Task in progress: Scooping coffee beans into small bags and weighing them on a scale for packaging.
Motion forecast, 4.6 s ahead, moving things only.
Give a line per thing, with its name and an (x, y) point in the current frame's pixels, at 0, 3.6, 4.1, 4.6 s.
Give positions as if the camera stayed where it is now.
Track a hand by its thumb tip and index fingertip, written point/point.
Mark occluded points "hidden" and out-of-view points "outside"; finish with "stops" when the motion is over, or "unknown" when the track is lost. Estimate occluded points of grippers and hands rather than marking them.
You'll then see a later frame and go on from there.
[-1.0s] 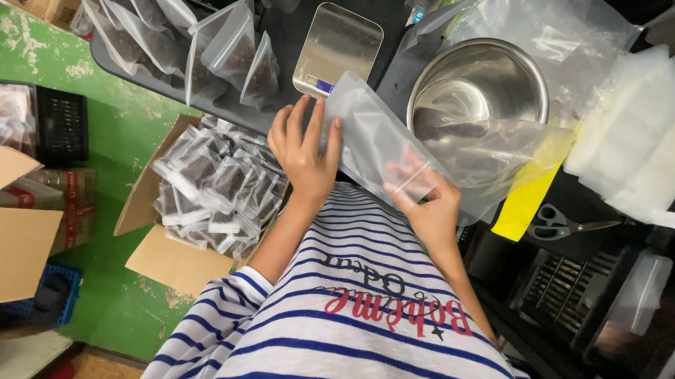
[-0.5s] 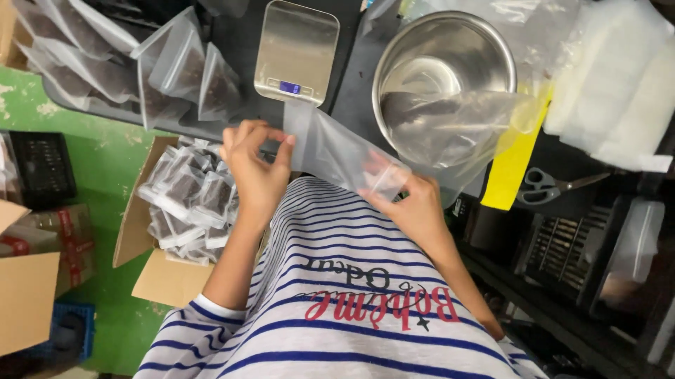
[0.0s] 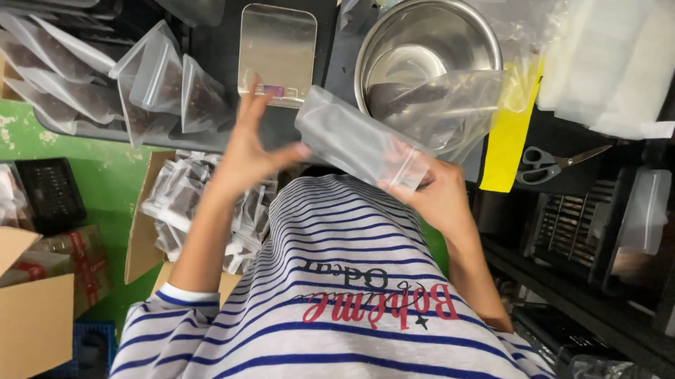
small clear zip pouch: (359, 142) (437, 81) (420, 68) (412, 71)
large, nearly empty plastic bag: (443, 105) hidden (553, 63) (560, 63)
left hand: (314, 154)/(281, 92) (458, 111)/(448, 29) (442, 100)/(413, 13) (426, 26)/(429, 22)

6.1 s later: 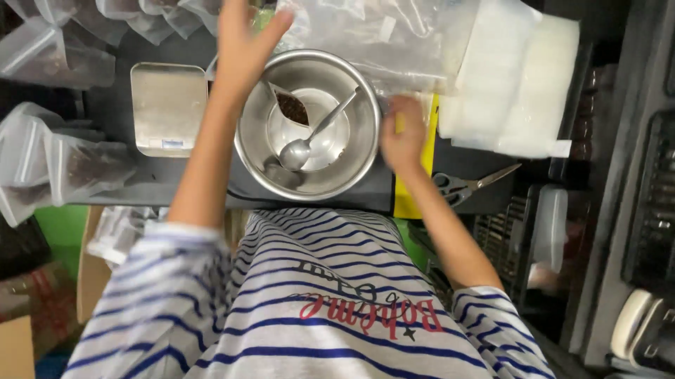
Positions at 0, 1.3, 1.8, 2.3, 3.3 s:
small clear zip pouch: (289, 107) (282, 146) (323, 136) (288, 126) (223, 115)
steel bowl: (307, 125) (368, 109) (372, 140) (417, 120) (330, 156)
metal spoon: (314, 135) (535, 138) (439, 326) (559, 217) hidden
right hand: (398, 114)/(392, 101) (453, 148)/(454, 162) (463, 233)/(445, 266) (467, 195)/(484, 220) (426, 189)/(415, 203)

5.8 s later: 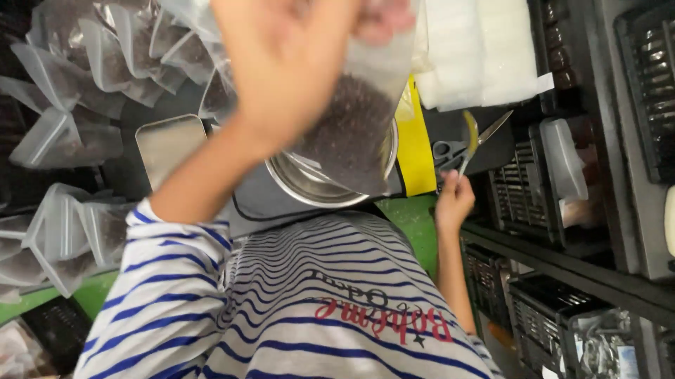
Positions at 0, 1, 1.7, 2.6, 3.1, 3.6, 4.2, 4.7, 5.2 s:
metal spoon: (468, 147) (409, 145) stops
grey-handled scissors: (469, 144) (469, 144) (474, 149) (466, 145) (453, 129) (351, 112) (368, 101) (487, 195) (467, 126)
large plastic bag full of beans: (348, 121) (340, 110) (362, 104) (305, 109) (304, 106) (331, 128) (331, 128) (335, 119) (339, 123)
left hand: outside/(363, 7) (300, 54)/(302, 65) (368, 98)/(332, 17) (417, 94)/(397, 98) (414, 74)/(399, 103) (459, 38)/(462, 32) (274, 46)/(287, 19) (267, 100)/(294, 86) (271, 103)/(276, 100)
right hand: (454, 172)/(445, 173) (412, 110)/(413, 114) (449, 154)/(469, 162) (474, 204)/(498, 155) (466, 159)/(469, 132) (387, 134)/(396, 114) (400, 141)/(401, 111) (466, 209)/(474, 214) (430, 145)/(460, 112)

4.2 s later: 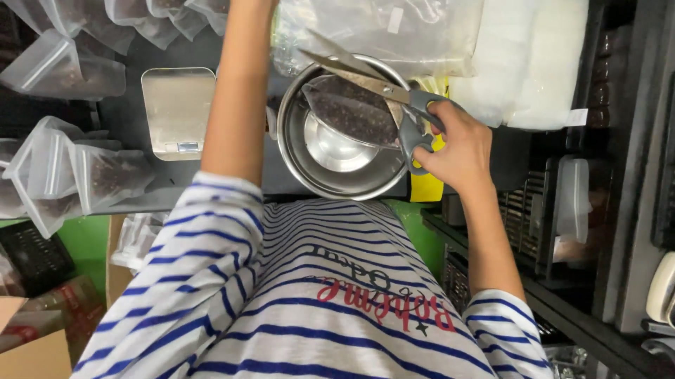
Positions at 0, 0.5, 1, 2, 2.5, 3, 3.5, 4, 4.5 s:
small clear zip pouch: (271, 122) (271, 122) (271, 122) (271, 122) (271, 122) (271, 122) (271, 122) (271, 122) (241, 118)
metal spoon: (423, 153) (423, 153) (423, 153) (423, 153) (424, 125) (427, 119) (431, 108) (449, 74) (457, 71)
grey-handled scissors: (395, 97) (485, 214) (490, 143) stops
large plastic bag full of beans: (353, 111) (359, 113) (360, 112) (358, 124) (351, 140) (368, 111) (381, 87) (381, 78) (381, 78)
left hand: (314, 19)/outside (290, 75)/(321, 64) (292, 76)/(297, 70) (274, 84)/(322, 78) (295, 116)/(322, 123) (306, 95)/(344, 106) (326, 66)/(312, 100) (284, 148)/(284, 142) (279, 134)/(222, 87)
right hand: (419, 149)/(428, 118) (461, 224)/(468, 230) (444, 155)/(484, 129) (414, 152)/(441, 109) (441, 161)/(443, 158) (455, 134)/(433, 109) (472, 108)/(465, 110) (488, 76)/(479, 77) (507, 73)/(496, 77)

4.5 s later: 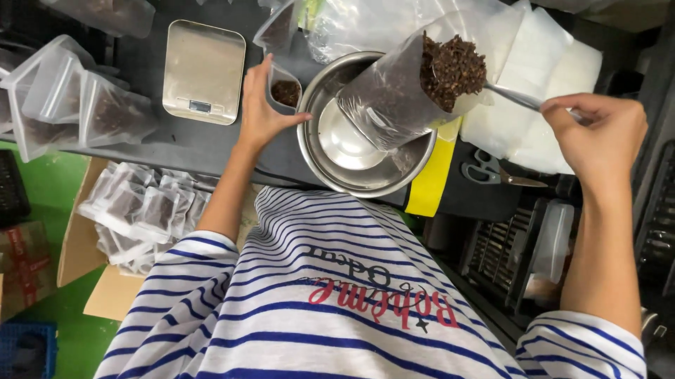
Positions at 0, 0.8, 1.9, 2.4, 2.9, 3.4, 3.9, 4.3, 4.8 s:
small clear zip pouch: (283, 91) (361, 105) (354, 66) (170, 57) (146, 51) (146, 51) (184, 48) (233, 68) (393, 84)
metal spoon: (506, 95) (474, 100) (588, 67) (537, 84) (515, 82) (494, 80) (474, 78) (482, 94) (526, 93)
left hand: (314, 116)/(271, 56) (382, 142)/(352, 59) (383, 86)/(330, 15) (214, 63)/(129, 38) (184, 125)/(94, 86) (167, 96)/(87, 48) (213, 64)/(138, 22) (262, 90)/(188, 23) (392, 119)/(374, 36)
right hand: (552, 107)/(541, 109) (515, 111)/(508, 110) (627, 152)/(625, 158) (585, 186)/(575, 172) (520, 202)/(526, 189) unknown

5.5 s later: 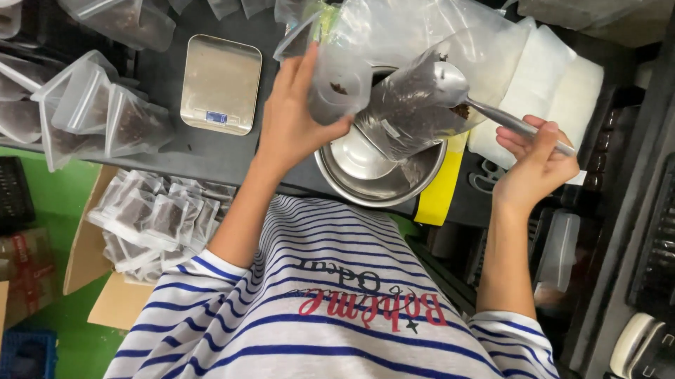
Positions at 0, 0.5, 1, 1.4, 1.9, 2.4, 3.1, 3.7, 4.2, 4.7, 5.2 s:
small clear zip pouch: (340, 84) (384, 97) (409, 101) (248, 68) (187, 66) (187, 66) (192, 62) (287, 138) (295, 132) (287, 122) (193, 64)
metal spoon: (485, 108) (530, 115) (514, 121) (572, 131) (509, 147) (498, 159) (480, 111) (346, 167) (375, 162) (408, 155) (512, 121)
left hand: (347, 118)/(315, 44) (385, 129)/(367, 48) (407, 133)/(395, 56) (268, 94)/(221, 38) (216, 98)/(113, 63) (186, 110)/(97, 68) (225, 81)/(152, 35) (292, 170)/(278, 95) (307, 166)/(285, 88) (293, 155)/(269, 76) (228, 84)/(148, 33)
right hand: (556, 125)/(526, 124) (609, 150)/(578, 141) (608, 196)/(585, 168) (628, 220)/(613, 193) (556, 226)/(549, 201) (527, 239)/(530, 214) (513, 176)/(514, 153) (400, 182)/(379, 178) (448, 201)/(426, 190) (479, 196)/(459, 188) (517, 203)/(524, 178)

